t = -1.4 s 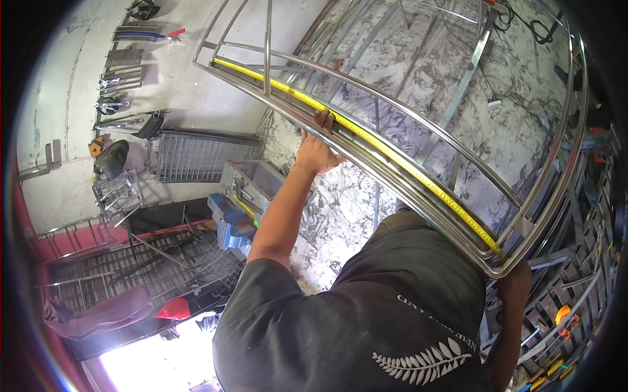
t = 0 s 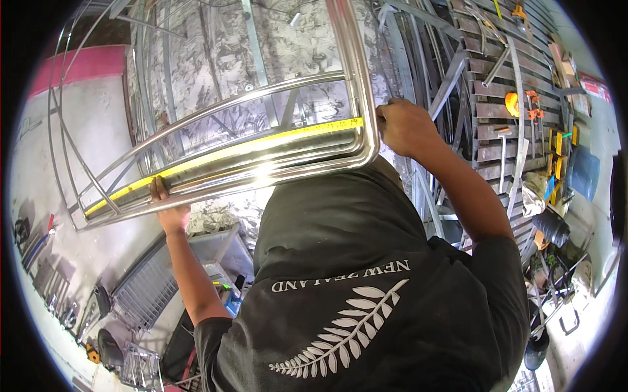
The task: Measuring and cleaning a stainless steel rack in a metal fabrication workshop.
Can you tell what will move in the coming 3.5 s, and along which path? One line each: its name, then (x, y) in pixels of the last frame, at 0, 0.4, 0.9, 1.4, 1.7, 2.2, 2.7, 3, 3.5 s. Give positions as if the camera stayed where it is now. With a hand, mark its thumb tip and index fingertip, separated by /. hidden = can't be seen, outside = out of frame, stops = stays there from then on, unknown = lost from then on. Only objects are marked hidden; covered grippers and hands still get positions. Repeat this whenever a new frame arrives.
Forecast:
yellow and black tape measure: (231, 149) (230, 152) (229, 152) (273, 143) (333, 151) (438, 182) (489, 201) (489, 217) (489, 217)
left hand: (185, 191)/(159, 176) (188, 190)/(157, 179) (188, 190)/(157, 179) (186, 189)/(160, 180) (227, 189)/(234, 183) (263, 176)/(275, 183) (355, 201)/(374, 202) (371, 216)/(390, 212) (382, 223)/(398, 213)
right hand: (384, 123)/(383, 119) (386, 121)/(382, 118) (384, 120)/(381, 117) (373, 143)/(375, 116) (404, 177)/(417, 149) (426, 227)/(468, 213) (477, 195)/(491, 191) (538, 184)/(546, 193) (546, 173)/(560, 189)

